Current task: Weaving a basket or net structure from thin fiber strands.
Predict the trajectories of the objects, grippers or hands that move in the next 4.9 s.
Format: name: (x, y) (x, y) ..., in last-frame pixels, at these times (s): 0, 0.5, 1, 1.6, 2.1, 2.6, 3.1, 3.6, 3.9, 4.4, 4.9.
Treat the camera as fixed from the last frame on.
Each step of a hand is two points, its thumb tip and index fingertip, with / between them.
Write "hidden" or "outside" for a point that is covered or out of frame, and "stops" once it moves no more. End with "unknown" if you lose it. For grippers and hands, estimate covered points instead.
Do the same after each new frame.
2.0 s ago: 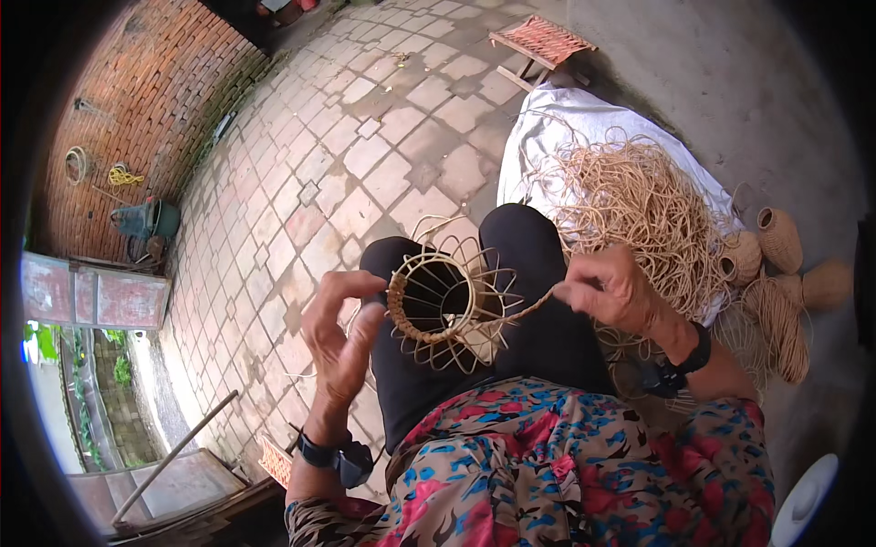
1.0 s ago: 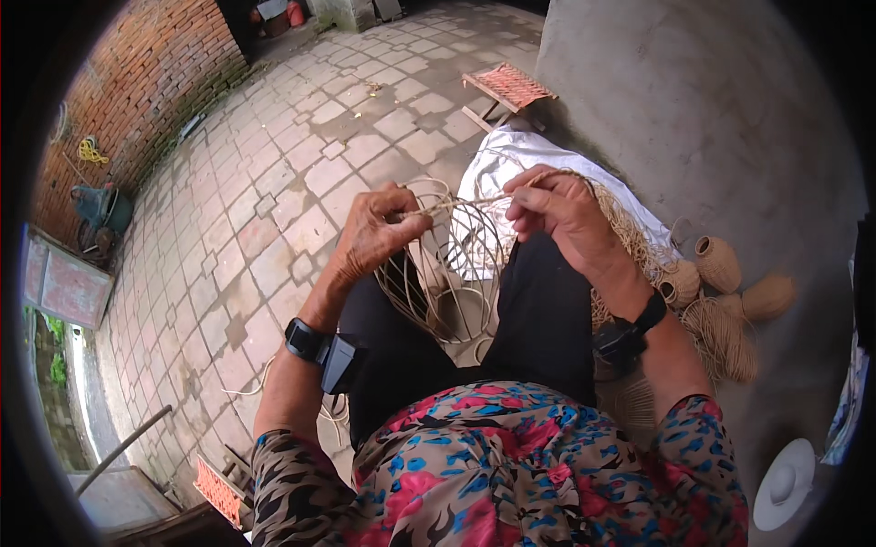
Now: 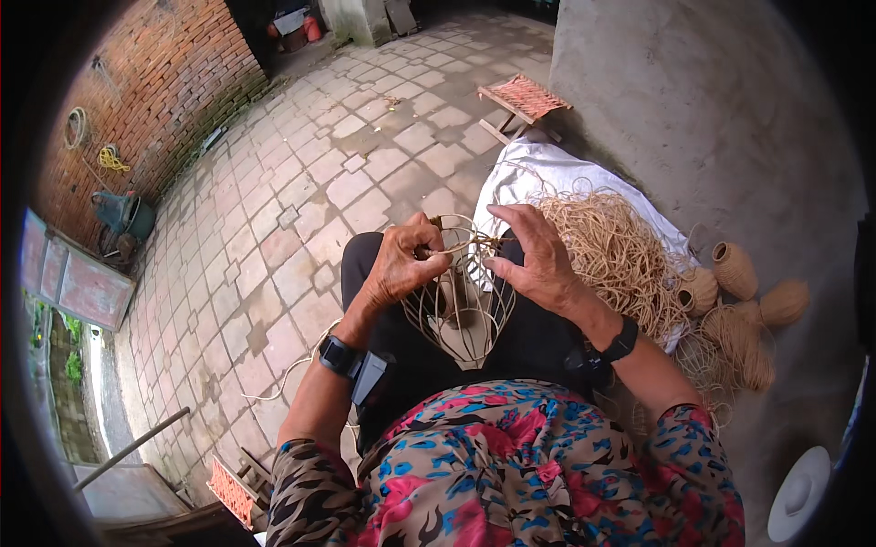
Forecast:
long twisted fiber strand: (482, 241) (490, 248) (456, 209) (632, 191) (503, 199) (471, 243) (506, 217) (490, 228) (487, 219) (473, 223) (472, 214)
left hand: (443, 260)/(432, 258) (475, 244)/(481, 231) (450, 225)/(450, 203) (446, 240)/(448, 235) (445, 220)/(462, 222) (454, 220)/(469, 223) (472, 227)/(467, 224) (473, 224)/(467, 217) (485, 220)/(486, 212) (470, 206)/(466, 204) (473, 206)/(458, 213)
right hand: (493, 260)/(496, 224) (498, 256)/(509, 255) (465, 204)/(469, 196) (804, 176)/(823, 185) (523, 198)/(513, 174) (483, 264)/(482, 256) (527, 215)/(538, 214) (495, 248)/(499, 230) (480, 259)/(483, 242) (478, 240)/(482, 231) (478, 231)/(479, 222)

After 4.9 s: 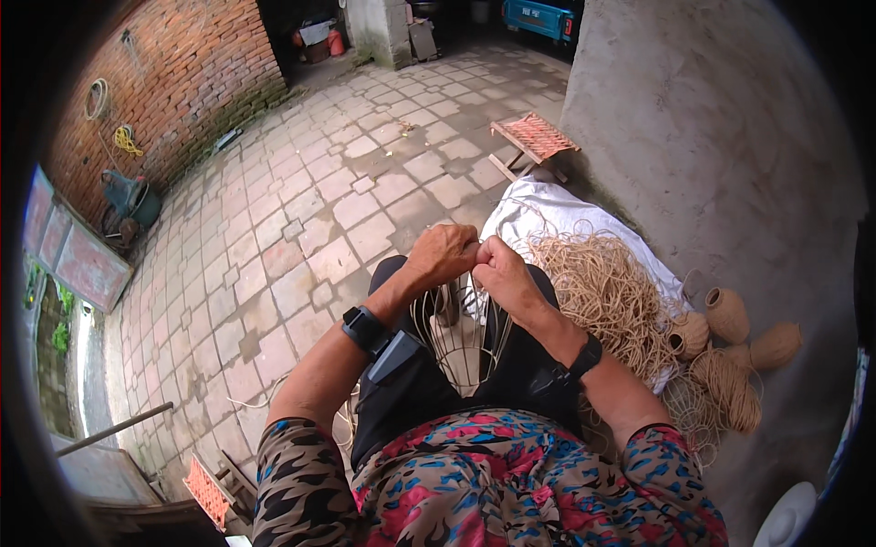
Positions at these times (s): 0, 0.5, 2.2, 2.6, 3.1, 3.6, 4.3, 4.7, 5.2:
vase-shaped wire basket frame: (461, 315) (393, 182) (474, 315) (474, 310) (473, 314) (471, 314) (473, 314) (473, 316) (463, 315)
long twisted fiber strand: (478, 252) (495, 229) (510, 278) (481, 252) (624, 209) (625, 245) (515, 281) (559, 250) (502, 273)
left hand: (479, 244)/(464, 249) (321, 173)/(328, 180) (475, 276)/(477, 248) (472, 259)/(475, 243) (473, 273)/(479, 275) (474, 261)/(476, 273) (480, 277)/(476, 278) (474, 275)/(478, 263) (489, 282)/(504, 274)
right hand: (482, 268)/(483, 259) (578, 279)/(588, 272) (531, 283)/(533, 280) (491, 252)/(495, 240) (746, 158)/(745, 158) (764, 241)/(766, 221) (541, 275)/(522, 281) (520, 263)/(515, 259) (485, 319)/(492, 299)

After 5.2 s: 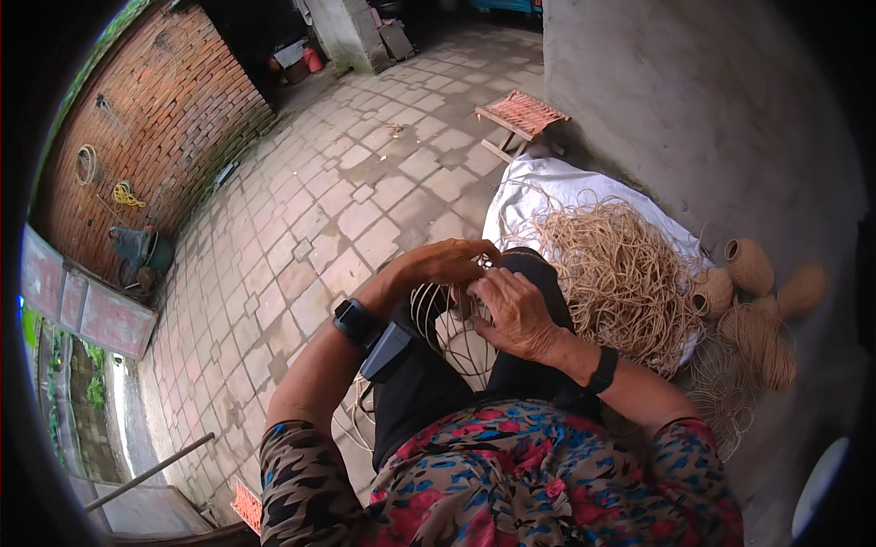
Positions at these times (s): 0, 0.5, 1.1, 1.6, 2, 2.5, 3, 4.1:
vase-shaped wire basket frame: (457, 312) (454, 311) (450, 295) (417, 205) (427, 240) (442, 264) (468, 312) (469, 313)
long twisted fiber strand: (487, 264) (489, 260) (497, 219) (491, 244) (546, 261) (543, 301) (476, 258) (494, 221)
left hand: (480, 274)/(495, 263) (481, 267)/(488, 251) (441, 220)/(426, 233) (348, 191)/(347, 207) (403, 205)/(388, 215) (421, 219)/(408, 227) (468, 270)/(469, 272) (460, 279)/(458, 275)
right hand: (479, 313)/(481, 293) (473, 299)/(477, 297) (450, 258)/(451, 246) (536, 277)/(543, 259) (676, 272)/(670, 281) (625, 276)/(630, 276) (488, 261)/(485, 279) (515, 151)/(514, 140)

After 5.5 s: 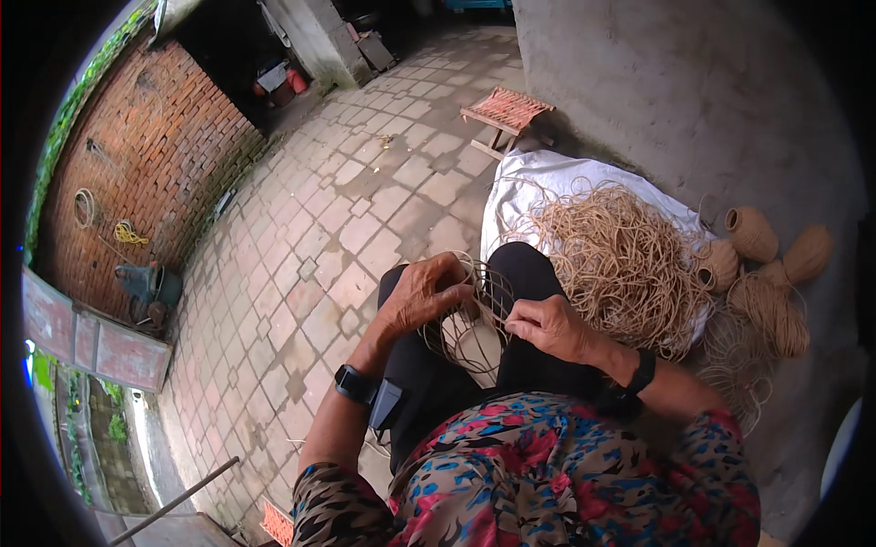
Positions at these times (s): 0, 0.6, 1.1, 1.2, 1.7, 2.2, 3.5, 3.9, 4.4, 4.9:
vase-shaped wire basket frame: (465, 315) (467, 316) (461, 324) (461, 324) (465, 326) (405, 225) (468, 292) stops
long twisted fiber strand: (490, 313) (484, 275) (509, 257) (508, 255) (519, 257) (511, 226) (493, 260) (467, 264) (511, 204) (599, 199)
left hand: (466, 289)/(456, 281) (463, 287)/(463, 268) (472, 276)/(472, 264) (469, 273)/(466, 264) (466, 269)/(453, 271) (341, 228)/(350, 235) (456, 274)/(455, 255) (452, 281)/(448, 252) (463, 284)/(456, 273) (457, 264)/(452, 255)
right hand: (509, 327)/(515, 325) (495, 277)/(499, 267) (474, 298)/(476, 295) (476, 303)/(479, 297) (472, 303)/(475, 293) (634, 238)/(641, 237) (516, 257)/(520, 256) (481, 263)/(482, 251) (561, 143)/(565, 125) (730, 111)/(703, 104)

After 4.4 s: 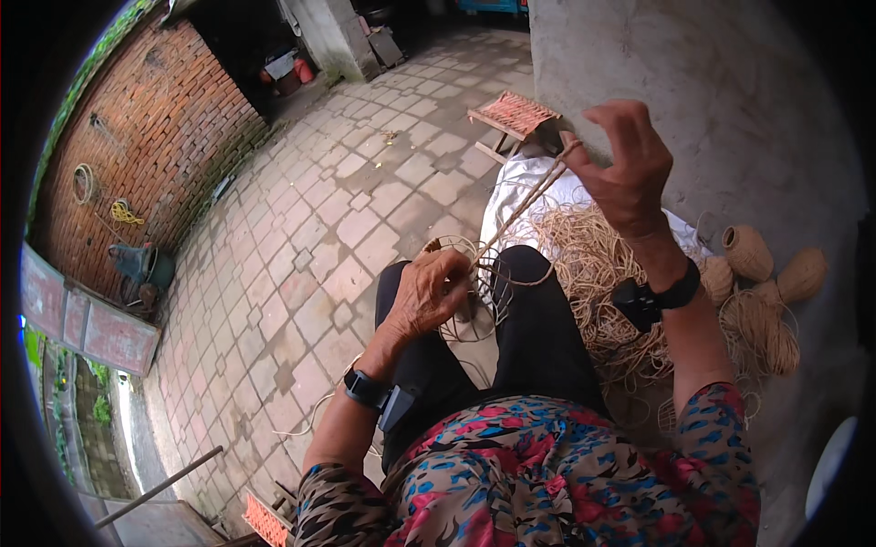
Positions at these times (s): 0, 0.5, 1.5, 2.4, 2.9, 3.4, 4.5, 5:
vase-shaped wire basket frame: (468, 290) (467, 287) (456, 318) (459, 315) (457, 316) (452, 320) (424, 230) (445, 270)
long twisted fiber strand: (526, 205) (607, 207) (459, 289) (458, 253) (457, 257) (492, 244) (502, 238) (539, 292)
left hand: (468, 282)/(463, 271) (463, 262)/(458, 253) (436, 249)/(442, 257) (447, 264)/(432, 259) (449, 263)/(433, 262) (460, 258)/(458, 260) (372, 208)/(373, 222) (423, 226)/(415, 236)
right hand: (578, 150)/(585, 132) (740, 132)/(714, 123) (475, 307)/(474, 298) (475, 252)/(478, 246) (471, 267)/(474, 256) (456, 288)/(457, 287) (594, 263)/(604, 251) (646, 277)/(657, 265)

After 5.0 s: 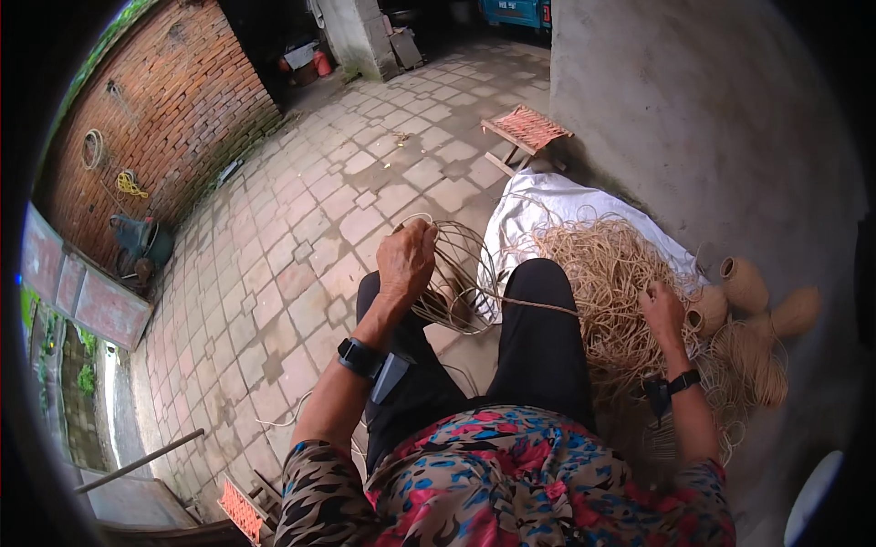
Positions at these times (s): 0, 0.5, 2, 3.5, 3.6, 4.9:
vase-shaped wire basket frame: (449, 273) (472, 312) stops
long twisted fiber strand: (537, 305) (500, 269) (387, 225) (487, 268) (486, 268) (491, 305)
left hand: (431, 229)/(423, 238) (474, 284)/(468, 285) (205, 298)/(197, 296) (482, 277)/(480, 258) (481, 278)/(480, 259) (476, 272)/(472, 264)
right hand: (643, 299)/(655, 288) (522, 260)/(519, 267) (488, 235)/(487, 242) (530, 245)/(534, 233) (545, 235)/(548, 223) (498, 320)/(504, 322)

